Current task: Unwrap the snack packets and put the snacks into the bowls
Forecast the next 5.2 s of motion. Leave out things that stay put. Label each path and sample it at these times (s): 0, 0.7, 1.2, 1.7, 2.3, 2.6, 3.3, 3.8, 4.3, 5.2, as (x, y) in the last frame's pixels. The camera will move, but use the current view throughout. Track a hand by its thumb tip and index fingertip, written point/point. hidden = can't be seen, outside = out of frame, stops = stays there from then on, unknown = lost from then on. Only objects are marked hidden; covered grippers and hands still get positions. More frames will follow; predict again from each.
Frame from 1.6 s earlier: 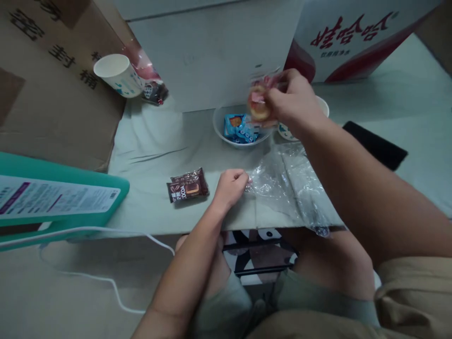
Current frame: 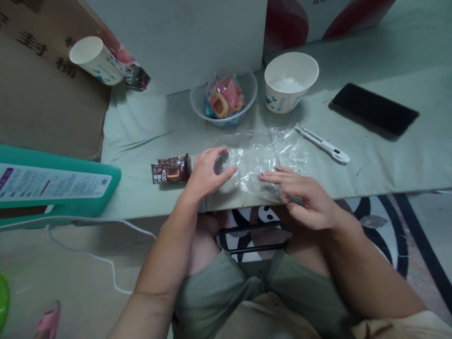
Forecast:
clear plastic wrap sheet: (258, 165) (247, 166) (250, 166) (254, 172) (242, 177) (248, 176) (239, 169) (253, 162) (255, 162) (258, 155)
left hand: (235, 166)/(229, 154) (193, 134)/(193, 147) (190, 141)/(194, 153) (200, 166)/(201, 175) (203, 166)/(203, 157) (210, 164)/(207, 155) (185, 153)/(187, 151) (204, 151)/(208, 151) (210, 159)/(219, 144) (253, 151)/(256, 159)
right hand: (288, 206)/(283, 211) (310, 249)/(279, 168) (314, 159)/(308, 166) (302, 150)/(314, 136) (267, 188)/(259, 178) (284, 170)/(280, 153) (285, 162)/(292, 143) (304, 151)/(307, 134) (293, 160)/(289, 143) (256, 160)/(266, 159)

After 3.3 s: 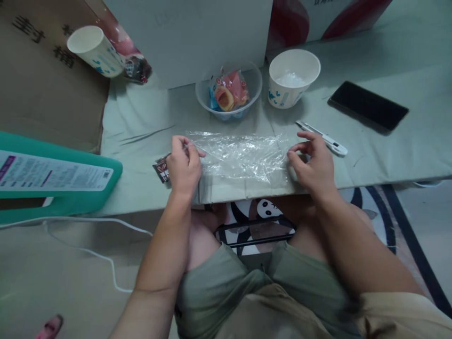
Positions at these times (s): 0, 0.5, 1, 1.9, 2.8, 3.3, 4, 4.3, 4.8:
clear plastic wrap sheet: (244, 160) (257, 154) (259, 154) (263, 146) (258, 144) (254, 160) (263, 130) (261, 150) (259, 133)
left hand: (191, 144)/(192, 143) (209, 144)/(212, 143) (214, 152)/(223, 137) (259, 142)/(261, 150) (242, 151)/(243, 148) (246, 153)/(235, 132) (249, 141)/(246, 134) (234, 127)/(238, 144) (243, 141)/(238, 132)
right hand: (288, 153)/(294, 136) (305, 143)/(308, 128) (295, 152)/(292, 135) (263, 150)/(271, 150) (268, 152)/(265, 153) (267, 159)/(272, 161) (272, 137)/(271, 131) (287, 134)/(271, 149) (267, 145)/(271, 145)

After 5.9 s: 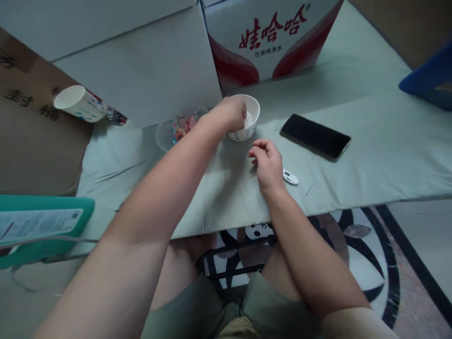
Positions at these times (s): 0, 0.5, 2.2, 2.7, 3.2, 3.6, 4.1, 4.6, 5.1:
brown cocoa snack packets: (138, 205) (138, 205) (207, 174) (216, 182) (209, 179) (216, 173) (208, 172) stops
clear plastic wrap sheet: hidden hidden (211, 173) (218, 181) (210, 178) (217, 172) (207, 170) stops
white utility knife: (288, 176) (288, 176) (267, 160) (256, 159) (239, 162) (232, 159) (216, 168) (213, 162) (212, 164)
right hand: (252, 148)/(254, 146) (259, 141)/(261, 138) (267, 163)/(271, 159) (251, 168)/(252, 159) (238, 171)/(240, 161) (233, 171)/(238, 162) (217, 180)/(222, 170) (216, 175)/(221, 166) (218, 175)/(222, 168)

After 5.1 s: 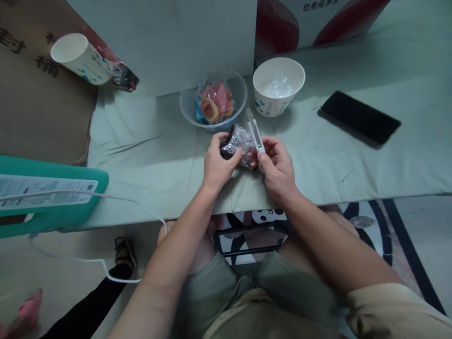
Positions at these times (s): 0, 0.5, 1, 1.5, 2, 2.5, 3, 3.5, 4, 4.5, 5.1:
brown cocoa snack packets: (239, 146) (247, 148) (237, 144) (223, 145) (225, 161) (241, 171) (242, 168) (247, 154) (249, 160) (242, 164) hidden
clear plastic wrap sheet: (240, 144) (252, 147) (239, 144) (224, 144) (223, 160) (235, 171) (238, 169) (240, 156) (242, 184) (236, 189) (241, 181)
white utility knife: (256, 135) (272, 133) (273, 145) (260, 153) (294, 141) (302, 145) stops
left hand: (240, 150)/(229, 136) (254, 159)/(243, 142) (234, 153)/(219, 138) (214, 152)/(201, 141) (217, 161)/(199, 147) (213, 165)/(214, 154) (215, 153)/(212, 156) (184, 158)/(188, 167) (217, 191)/(211, 200) (214, 147)/(213, 154) (205, 146)/(206, 151)
right hand: (258, 149)/(257, 143) (271, 153)/(271, 142) (274, 153)/(270, 143) (270, 160)/(259, 154) (301, 149)/(296, 140) (263, 165)/(246, 161) (264, 159)/(250, 156) (318, 141)/(309, 129) (264, 195)/(260, 194) (253, 173)/(242, 157) unknown

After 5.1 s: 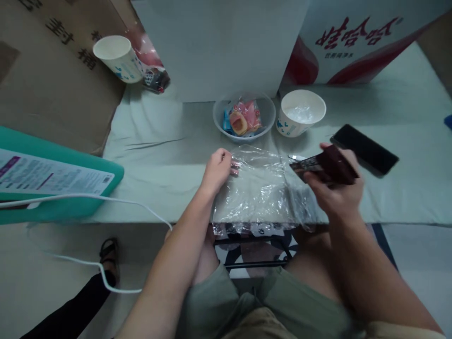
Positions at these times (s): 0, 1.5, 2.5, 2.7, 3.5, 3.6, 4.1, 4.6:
clear plastic wrap sheet: (260, 190) (251, 192) (244, 183) (247, 193) (235, 186) (242, 183) (256, 193) (245, 205)
left hand: (229, 153)/(231, 158) (238, 160)/(232, 154) (220, 188)/(209, 153) (220, 195)/(210, 153) (199, 169)/(202, 164) (206, 175)/(205, 161) (196, 161)/(191, 169) (226, 157)/(219, 164)

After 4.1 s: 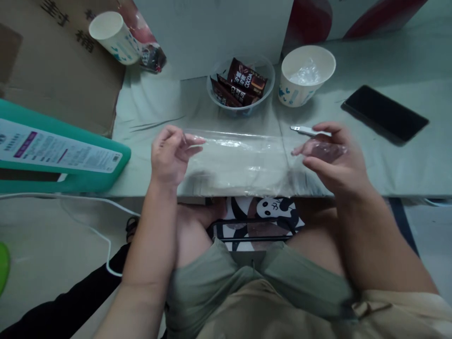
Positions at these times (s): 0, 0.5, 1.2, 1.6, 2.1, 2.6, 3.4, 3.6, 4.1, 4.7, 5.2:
clear plastic wrap sheet: (246, 162) (241, 179) (249, 138) (260, 141) (261, 152) (265, 163) (259, 158) (260, 152) (258, 145) (276, 142) (326, 23)
left hand: (184, 130)/(183, 142) (219, 131)/(213, 138) (254, 153)/(252, 137) (239, 150)/(231, 120) (236, 156)/(238, 158) (246, 140)/(245, 145) (245, 160)/(242, 152) (238, 149)/(231, 146) (233, 144)/(227, 132) (277, 142)/(272, 141) (304, 52)/(311, 42)
right hand: (301, 157)/(311, 136) (302, 140)/(306, 126) (261, 148)/(264, 147) (284, 150)/(308, 108) (278, 158)/(278, 161) (282, 138)/(287, 140) (273, 149)/(270, 142) (280, 145)/(280, 140) (272, 151)/(280, 132) (293, 136)/(282, 143) (362, 84)/(341, 99)

